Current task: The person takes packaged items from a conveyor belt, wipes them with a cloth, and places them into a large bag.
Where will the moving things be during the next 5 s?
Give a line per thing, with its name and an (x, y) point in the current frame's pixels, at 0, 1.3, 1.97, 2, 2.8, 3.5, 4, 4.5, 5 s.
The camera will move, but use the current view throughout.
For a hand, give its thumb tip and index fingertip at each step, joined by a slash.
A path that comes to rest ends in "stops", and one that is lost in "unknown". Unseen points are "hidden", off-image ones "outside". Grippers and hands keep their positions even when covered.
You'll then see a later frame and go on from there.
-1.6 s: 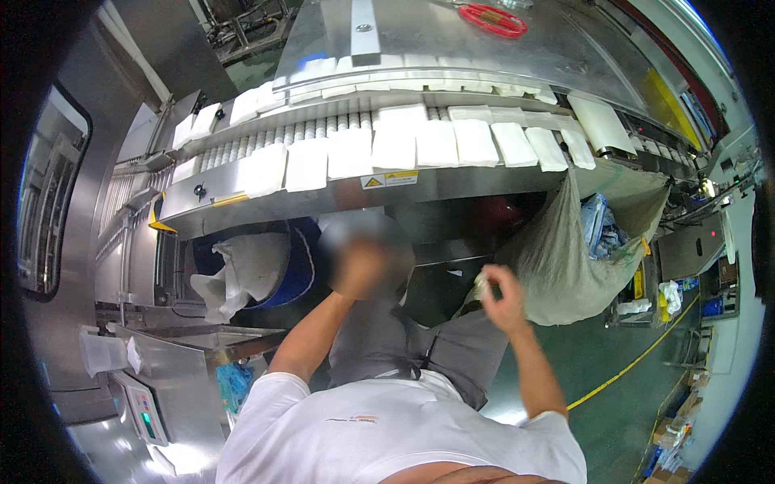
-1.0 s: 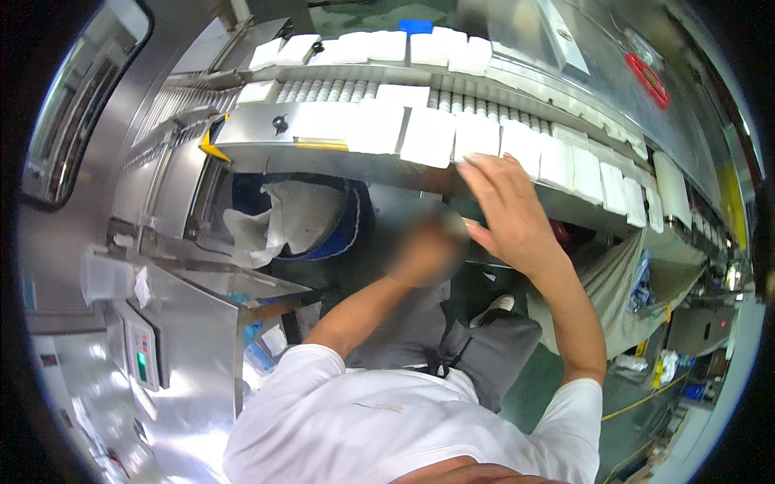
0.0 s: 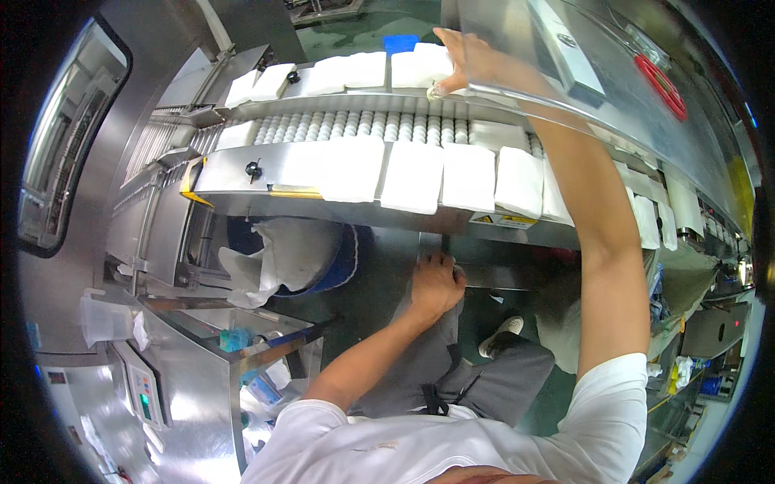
white folded wipe stack: (437, 64) (505, 236) (531, 133) (519, 137) (401, 122) hidden hidden hidden hidden
white folded wipe stack: hidden hidden hidden hidden hidden (466, 113) (443, 119) (466, 118) (441, 257)
left hand: (457, 274)/(448, 262) (465, 274)/(457, 262) (465, 271)/(460, 262) (466, 270)/(461, 262) (467, 271)/(458, 263) (466, 271)/(458, 264) (465, 272)/(459, 264) (464, 272)/(458, 258) (416, 264)/(413, 242)
right hand: (438, 85)/(439, 30) (540, 239)/(526, 216) (556, 122)/(549, 123) (545, 123)/(537, 126) (453, 124)/(475, 134) (474, 83)/(481, 92) (473, 104)/(467, 102) (492, 110)/(489, 110) (460, 247)/(468, 225)

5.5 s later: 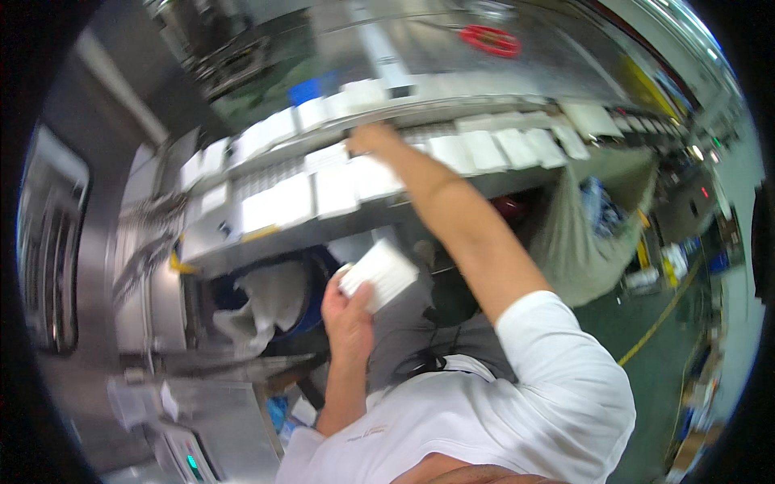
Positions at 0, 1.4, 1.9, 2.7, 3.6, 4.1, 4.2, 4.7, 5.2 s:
white folded wipe stack: (380, 275) (387, 242) (429, 159) (375, 144) hidden hidden hidden hidden hidden
left hand: (366, 285)/(353, 266) (383, 248)/(362, 230) (420, 265)/(396, 240) (420, 265)/(389, 249) (393, 256)/(383, 255) (388, 256)/(379, 254) stops
right hand: (349, 145)/(362, 140) (412, 246)/(392, 221) (450, 158)/(441, 148) (426, 148)/(424, 139) (511, 302)/(526, 296) stops

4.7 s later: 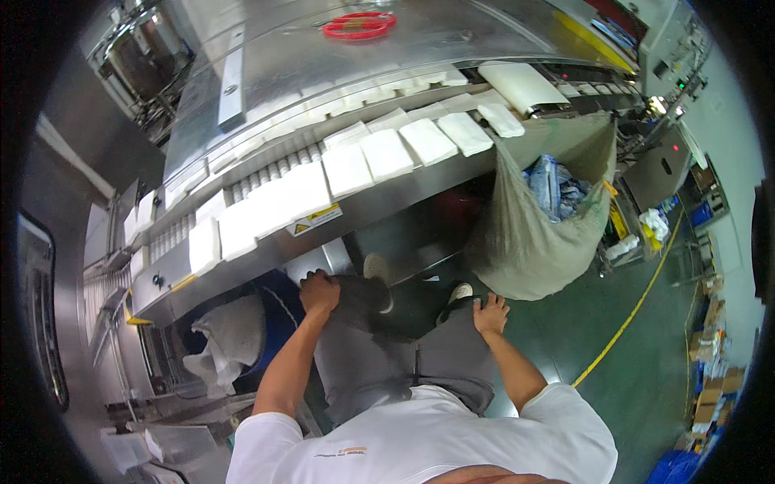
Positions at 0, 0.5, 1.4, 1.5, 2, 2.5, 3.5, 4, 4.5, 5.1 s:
right hand: (478, 302)/(492, 295) (476, 302)/(490, 294) (480, 296)/(493, 287) (483, 297)/(496, 289) (485, 298)/(496, 289) (479, 301)/(492, 293) (477, 301)/(491, 295) (477, 301)/(490, 295) (479, 301)/(491, 293) (429, 313)/(415, 294)

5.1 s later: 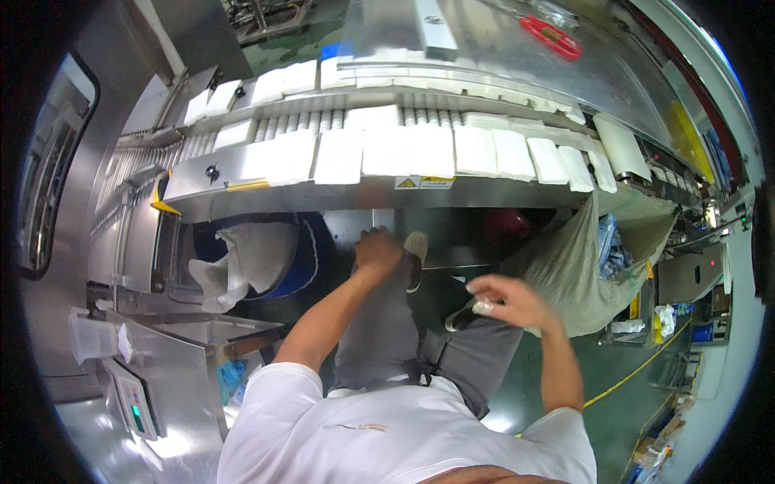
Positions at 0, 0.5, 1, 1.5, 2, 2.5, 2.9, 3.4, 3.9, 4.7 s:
white folded wipe stack: hidden (393, 64) (392, 66) (411, 43) (437, 286) (496, 276) (483, 280) (455, 296) (463, 268) (494, 159)
right hand: (482, 311)/(475, 289) (399, 88)/(393, 36) (398, 79)/(382, 44) (429, 43)/(434, 31) (453, 286)/(441, 273) (506, 292)/(509, 265) (494, 294)/(494, 269) (464, 301)/(460, 285) (480, 281)/(478, 255) (522, 157)/(512, 141)

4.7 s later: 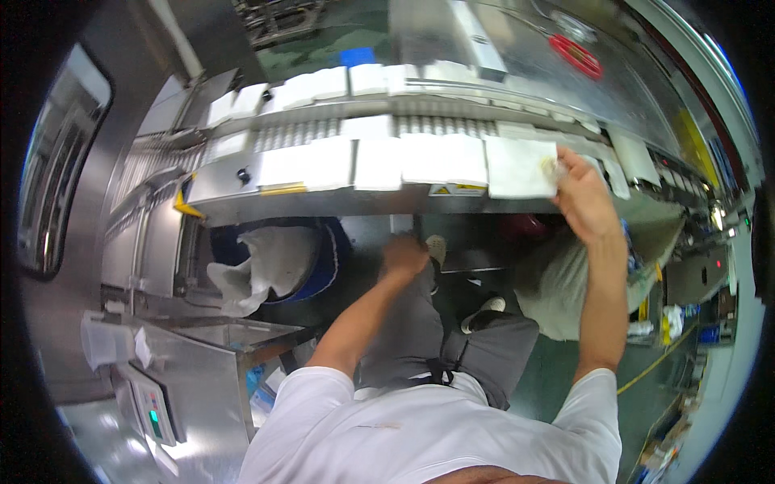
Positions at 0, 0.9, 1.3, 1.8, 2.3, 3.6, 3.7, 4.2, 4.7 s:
white folded wipe stack: hidden hidden hidden (371, 122) (455, 210) (427, 269) stops
white folded wipe stack: hidden hidden hidden hidden hidden (455, 127) (453, 128) (502, 113) (436, 110)
left hand: (422, 245)/(411, 243) (420, 242)/(410, 241) (424, 243)/(414, 240) (431, 241)/(420, 240) (415, 236)/(411, 233) (420, 268)/(425, 246) stops
right hand: (548, 167)/(537, 152) (400, 108)/(406, 105) (357, 117)/(381, 127) (374, 109)/(383, 116) (475, 199)/(469, 180) (464, 127)/(474, 124) (462, 130)/(473, 131) (503, 104)/(506, 98) (441, 97)/(441, 97)

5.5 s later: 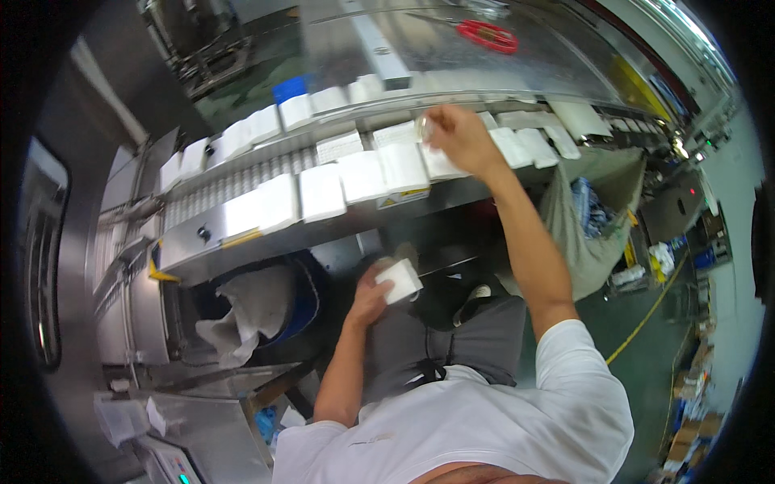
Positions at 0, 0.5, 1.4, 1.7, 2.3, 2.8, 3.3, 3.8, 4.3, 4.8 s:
white folded wipe stack: (398, 281) (413, 282) (414, 285) (414, 286) (473, 233) (351, 124) (344, 146) hidden hidden hidden
left hand: (393, 284)/(391, 262) (408, 286)/(404, 262) (410, 288)/(403, 261) (408, 289)/(402, 262) (388, 265)/(401, 256) (391, 268)/(400, 258) (391, 270)/(393, 258) (395, 260)/(380, 252) (379, 256)/(368, 256) (375, 256)/(366, 257)
right hand: (425, 131)/(425, 133) (413, 300)/(419, 278) (422, 289)/(424, 278) (421, 289)/(424, 280) (491, 231)/(485, 219) (377, 110)/(374, 112) (488, 193)/(481, 188) (491, 311)/(516, 299) (500, 307)/(519, 299) (507, 300)/(519, 298)

